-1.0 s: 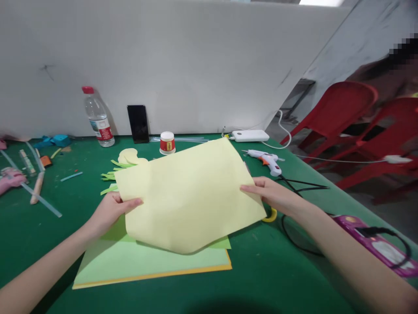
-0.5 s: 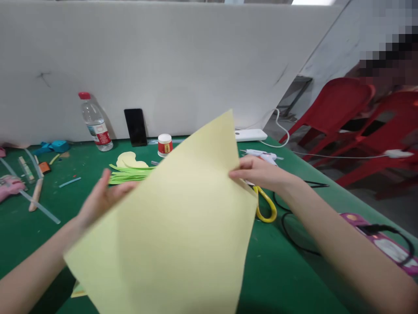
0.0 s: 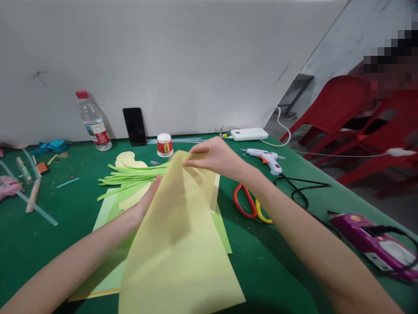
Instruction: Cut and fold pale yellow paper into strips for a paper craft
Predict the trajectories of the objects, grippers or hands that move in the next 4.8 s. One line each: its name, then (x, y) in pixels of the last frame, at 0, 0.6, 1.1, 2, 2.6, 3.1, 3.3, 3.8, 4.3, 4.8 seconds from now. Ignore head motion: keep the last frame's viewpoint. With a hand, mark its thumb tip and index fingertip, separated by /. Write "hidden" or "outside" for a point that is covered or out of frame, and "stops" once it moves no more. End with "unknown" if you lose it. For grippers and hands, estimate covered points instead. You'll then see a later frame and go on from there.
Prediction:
large pale yellow paper sheet: (178, 240) (180, 199) (205, 199) (223, 191) (182, 238) (157, 219) (162, 219) (165, 217) (166, 221) (169, 213)
left hand: (169, 175)/(187, 191) (178, 164)/(177, 155) (171, 183)/(159, 194) (189, 238)/(185, 243) (173, 189)/(180, 191) (172, 198)/(166, 202) (171, 211)/(165, 212) (164, 205)/(158, 211) (171, 205)/(162, 212) (174, 209)/(168, 205)
right hand: (186, 162)/(197, 166) (212, 135)/(202, 149) (233, 114)/(232, 118) (229, 127)/(231, 126) (189, 179)/(185, 178) (195, 183)/(200, 189) (204, 188)/(210, 200) (204, 183)/(211, 200) (234, 143)/(227, 145) (214, 188)/(221, 196)

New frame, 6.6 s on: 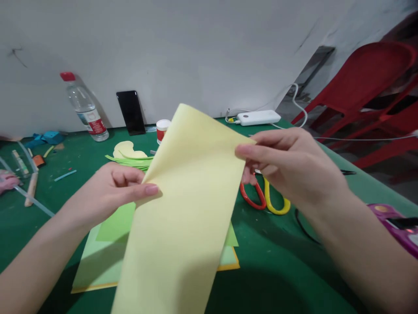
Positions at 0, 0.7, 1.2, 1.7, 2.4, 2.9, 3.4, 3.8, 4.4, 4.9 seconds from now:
large pale yellow paper sheet: (183, 214) (171, 280) (179, 281) (168, 275) (175, 280) (174, 265) (151, 264) (174, 259) (175, 235) (212, 226)
right hand: (230, 152)/(239, 163) (199, 216)/(196, 221) (197, 230)/(198, 243) unknown

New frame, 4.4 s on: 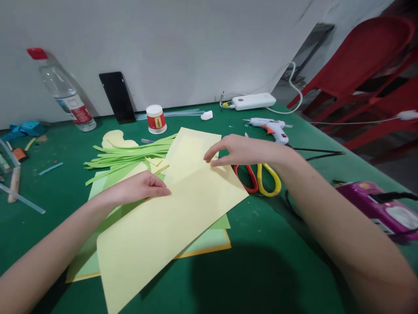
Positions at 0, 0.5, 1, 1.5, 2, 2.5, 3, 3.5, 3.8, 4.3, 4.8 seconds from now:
large pale yellow paper sheet: (167, 222) (203, 212) (217, 214) (248, 175) (197, 198) (200, 205) (233, 190) (217, 170) (213, 164) (203, 184) (192, 190)
left hand: (173, 193)/(154, 202) (154, 199)/(131, 210) (178, 169)/(183, 166) (131, 213)/(128, 222) (194, 172)/(197, 176) (187, 179)/(188, 184) (147, 174)/(146, 177) (160, 173)/(158, 177) (163, 177)/(160, 183) (164, 191)/(177, 183) (158, 192)/(166, 183)
right hand: (209, 167)/(203, 167) (220, 171)/(218, 180) (228, 177)/(223, 190) (245, 146)/(237, 156) (209, 170)/(205, 182) (210, 176)/(212, 188) (239, 157)/(237, 169) (229, 149)/(225, 158) (225, 145)/(212, 143) (191, 174)/(185, 181) (195, 167)/(193, 175)

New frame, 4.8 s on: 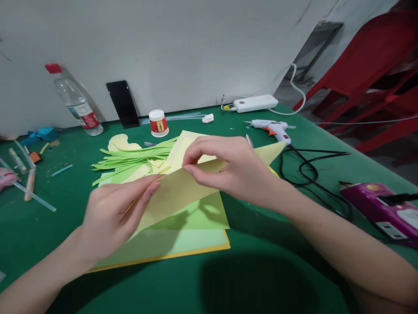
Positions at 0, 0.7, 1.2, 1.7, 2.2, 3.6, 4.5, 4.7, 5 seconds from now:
large pale yellow paper sheet: (186, 188) (166, 181) (176, 192) (213, 186) (191, 199) (160, 187) (183, 218) (180, 222) (174, 224)
left hand: (155, 189)/(163, 181) (130, 172)/(139, 172) (157, 195)/(166, 190) (140, 173)/(142, 173) (156, 197)/(156, 201) (143, 177)/(147, 181) (174, 196)/(177, 202) (174, 198)/(177, 202) (173, 199)/(174, 208)
right hand: (190, 166)/(188, 173) (190, 156)/(185, 148) (183, 183)/(182, 192) (194, 176)/(197, 189) (186, 186)/(180, 195) (201, 157)/(200, 163) (186, 184)/(183, 190) (184, 190)/(180, 197) (179, 193)/(176, 201)

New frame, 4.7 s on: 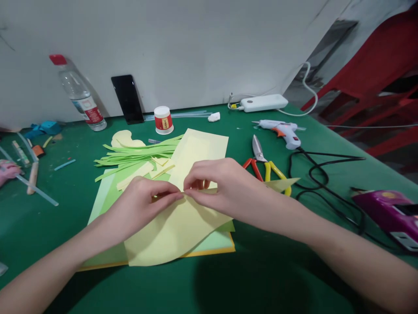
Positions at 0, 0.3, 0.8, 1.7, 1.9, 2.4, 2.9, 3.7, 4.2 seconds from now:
large pale yellow paper sheet: (186, 222) (180, 225) (169, 210) (175, 193) (183, 188) (182, 200) (219, 171) (205, 149) (185, 162)
left hand: (181, 197)/(183, 202) (180, 199)/(180, 208) (163, 189)/(161, 191) (163, 182)/(165, 182) (169, 186)/(176, 177) (173, 192)/(176, 193) (139, 158)/(142, 162) (133, 137)/(139, 133) (138, 141)/(143, 142)
right hand: (191, 190)/(187, 197) (186, 193)/(183, 201) (211, 167)/(210, 174) unknown

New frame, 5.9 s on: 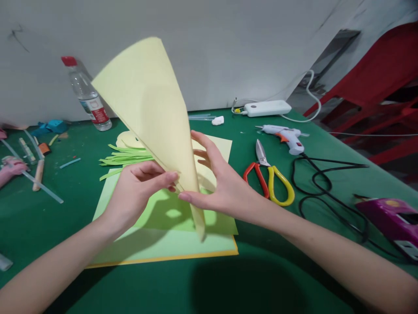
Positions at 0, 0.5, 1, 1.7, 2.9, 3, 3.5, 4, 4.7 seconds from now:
large pale yellow paper sheet: (160, 126) (172, 149) (165, 130) (178, 185) (159, 184) stops
left hand: (177, 174)/(176, 178) (170, 176)/(174, 169) (102, 185)/(140, 158) (184, 181)/(193, 175) (156, 197)/(151, 181) (159, 196)/(151, 185) (154, 200)/(147, 193) (155, 201)/(152, 190) (159, 202)/(149, 195)
right hand: (178, 197)/(186, 132) (194, 166)/(184, 165) (239, 130)/(236, 127) (190, 172)/(183, 170) (221, 168)/(232, 180) (225, 170)/(230, 180) (226, 174)/(235, 186) (226, 175)/(235, 183) (227, 170)/(237, 183)

